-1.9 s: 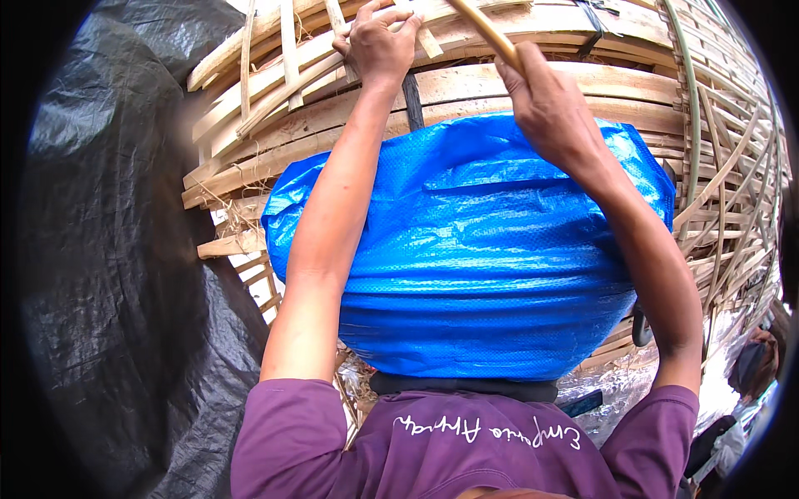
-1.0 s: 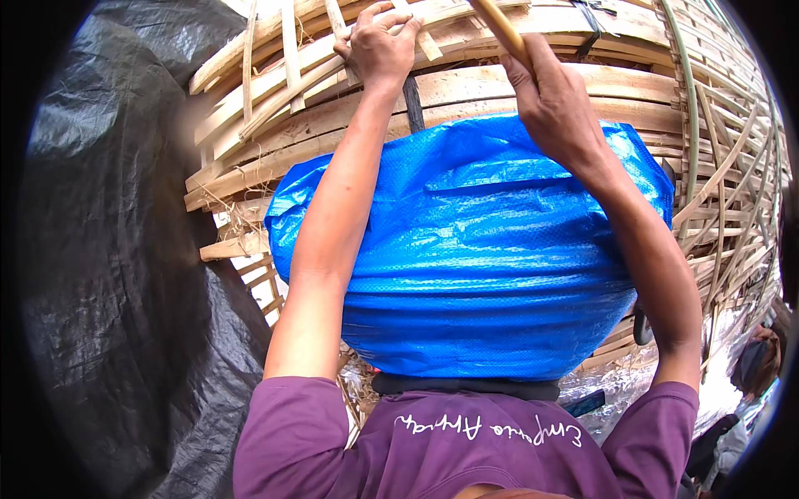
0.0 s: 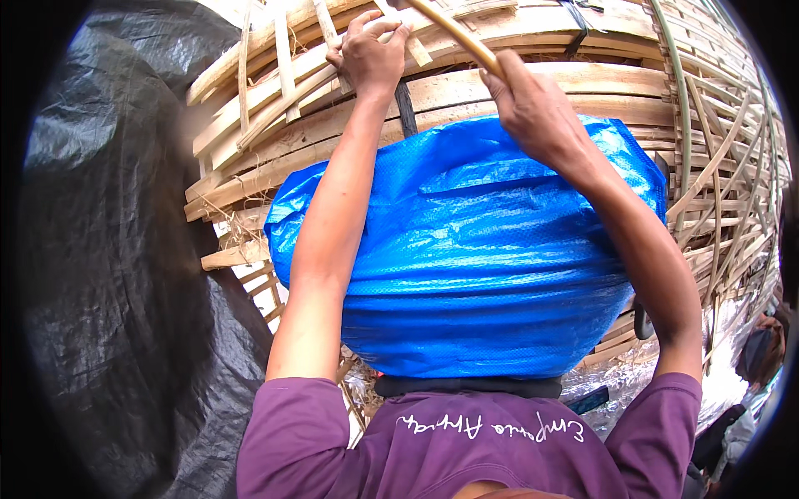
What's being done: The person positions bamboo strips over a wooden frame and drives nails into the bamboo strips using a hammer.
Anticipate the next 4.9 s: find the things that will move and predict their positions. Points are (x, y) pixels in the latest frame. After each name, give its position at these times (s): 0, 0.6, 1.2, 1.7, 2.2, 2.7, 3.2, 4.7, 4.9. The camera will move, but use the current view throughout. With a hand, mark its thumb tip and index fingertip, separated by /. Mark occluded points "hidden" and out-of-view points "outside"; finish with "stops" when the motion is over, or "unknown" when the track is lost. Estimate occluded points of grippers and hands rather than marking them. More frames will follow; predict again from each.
hammer with wooden handle: (462, 35) (457, 24) (457, 28) (452, 22) (451, 14) (450, 31) (466, 14) (486, 13) (476, 32)
left hand: (410, 27)/(397, 27) (358, 38)/(345, 24) (359, 43)/(324, 57) (349, 46)/(330, 55) stops
right hand: (486, 73)/(500, 73) (496, 72)/(508, 73) (498, 76)/(510, 77) (493, 69)/(504, 68) (491, 70)/(506, 71) (488, 73)/(505, 76) (496, 56)/(509, 59) (492, 45)/(506, 51) (497, 69)/(514, 74)

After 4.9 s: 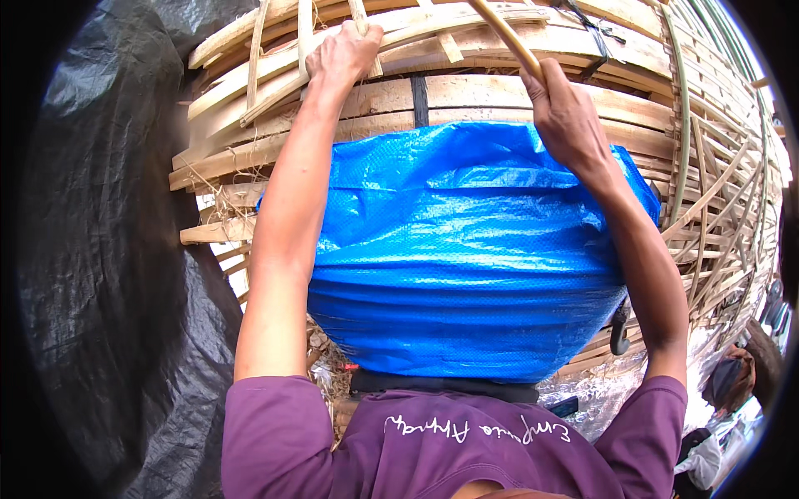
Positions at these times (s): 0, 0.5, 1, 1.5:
left hand: (377, 26)/(354, 29) (385, 20)/(357, 26) (214, 104)/(207, 103) (257, 172)/(257, 165)
right hand: (523, 77)/(537, 85) (528, 83)/(537, 89) (534, 83)/(541, 89) (536, 79)/(545, 70)

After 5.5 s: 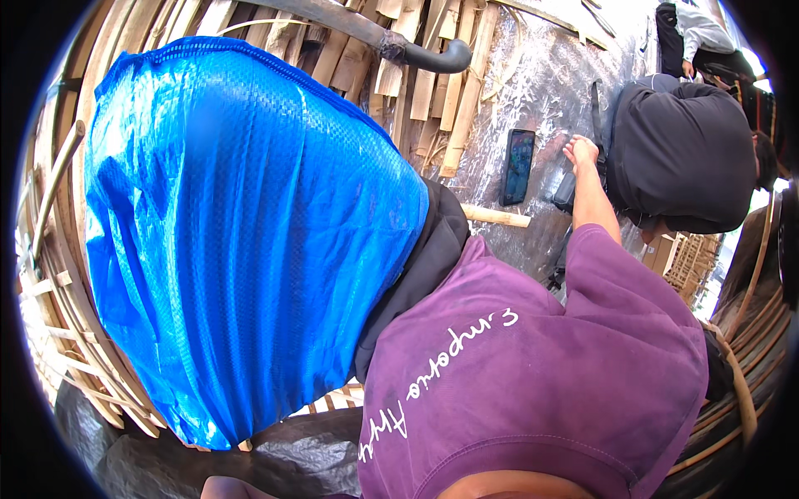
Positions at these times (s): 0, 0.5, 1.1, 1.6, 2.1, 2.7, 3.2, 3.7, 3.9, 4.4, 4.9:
hammer with wooden handle: hidden hidden (50, 201) (50, 201) (50, 201) (50, 201) (50, 201) (50, 201) (50, 201) (50, 201) (44, 217)
right hand: (573, 140)/(571, 133) (563, 135)/(562, 136) (132, 78)/(110, 31) unknown

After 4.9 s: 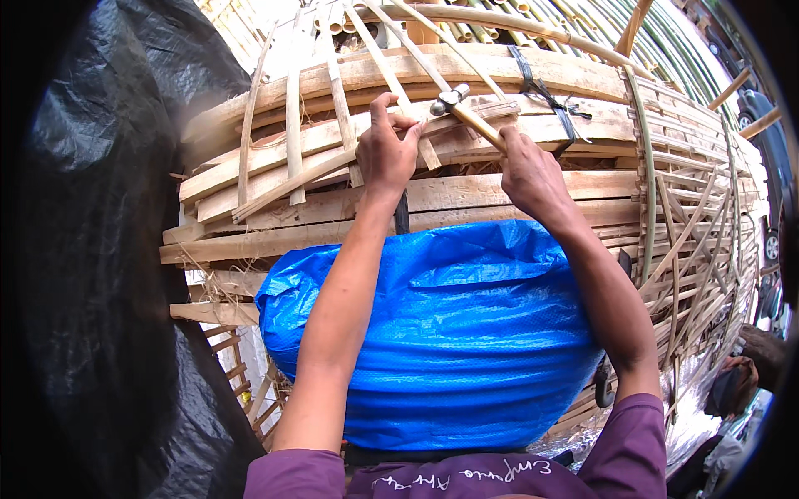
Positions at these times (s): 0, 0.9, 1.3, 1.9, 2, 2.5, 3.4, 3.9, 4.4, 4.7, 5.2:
hammer with wooden handle: (484, 130) (467, 123) (472, 108) (473, 113) (478, 112) (456, 136) (483, 98) (459, 128) (456, 129) (456, 141) (487, 134)
bamboo strip lattice panel: (342, 94) (346, 108) (347, 107) (350, 107) (349, 104) (349, 100) (343, 113) (345, 116) (343, 116) (339, 118) (334, 120)
left hand: (420, 124)/(394, 99) (420, 126)/(395, 99) (420, 124)/(395, 98) (419, 125)/(396, 97) (422, 127)/(398, 100) (347, 127)/(332, 120) (357, 132)/(336, 131) stops
right hand: (505, 159)/(507, 138) (488, 157)/(486, 143) (490, 148)/(487, 135) (486, 151)/(486, 136) (492, 148)/(489, 130) (476, 165)/(477, 154) (493, 148)/(493, 126) (478, 165)/(478, 148) (476, 166)/(478, 147) (475, 177)/(476, 158) (478, 172)/(484, 159)

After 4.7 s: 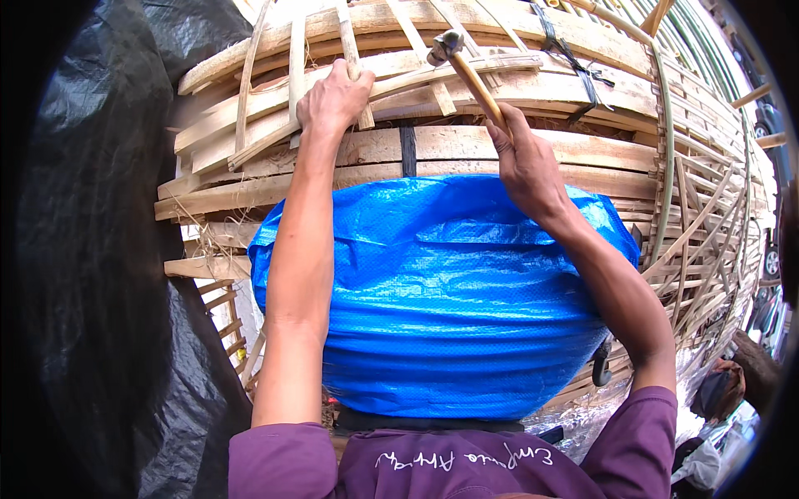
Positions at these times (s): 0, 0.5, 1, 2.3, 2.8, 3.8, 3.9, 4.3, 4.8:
hammer with wooden handle: (477, 87) (513, 81) (468, 93) (482, 99) (482, 97) (473, 97) (481, 78) (465, 94) (501, 84)
right hand: (494, 127)/(496, 108) (500, 119)/(506, 107) (472, 131)/(479, 117) (476, 136)/(485, 128) (480, 133)/(491, 127) (477, 138)/(487, 133) (485, 128)/(495, 116) (467, 140)/(477, 131) (494, 126)/(504, 114)

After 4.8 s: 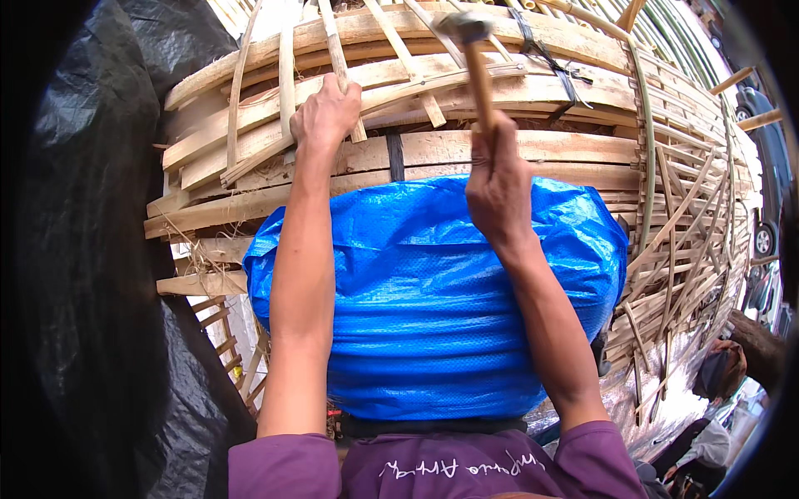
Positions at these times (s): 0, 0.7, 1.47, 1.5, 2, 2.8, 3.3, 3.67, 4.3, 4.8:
hammer with wooden handle: (481, 87) (460, 95) (589, 93) (598, 97) (571, 98) (582, 103) (591, 102) (592, 102) (629, 127) (608, 118)
bamboo strip lattice panel: (340, 57) (340, 60) (377, 2) outside outside outside outside outside outside (331, 33)
left hand: (351, 85)/(334, 88) (352, 85)/(334, 87) (295, 34)/(292, 60) (292, 26)/(292, 57) outside/(245, 3) unknown
right hand: (475, 128)/(485, 116) (459, 129)/(470, 129) (561, 113)/(550, 107) (575, 116)/(562, 110) (565, 107)/(545, 101) (572, 111)/(552, 102) (578, 113)/(561, 111) (579, 114)/(560, 101) (613, 126)/(601, 119) (590, 121)/(581, 113)

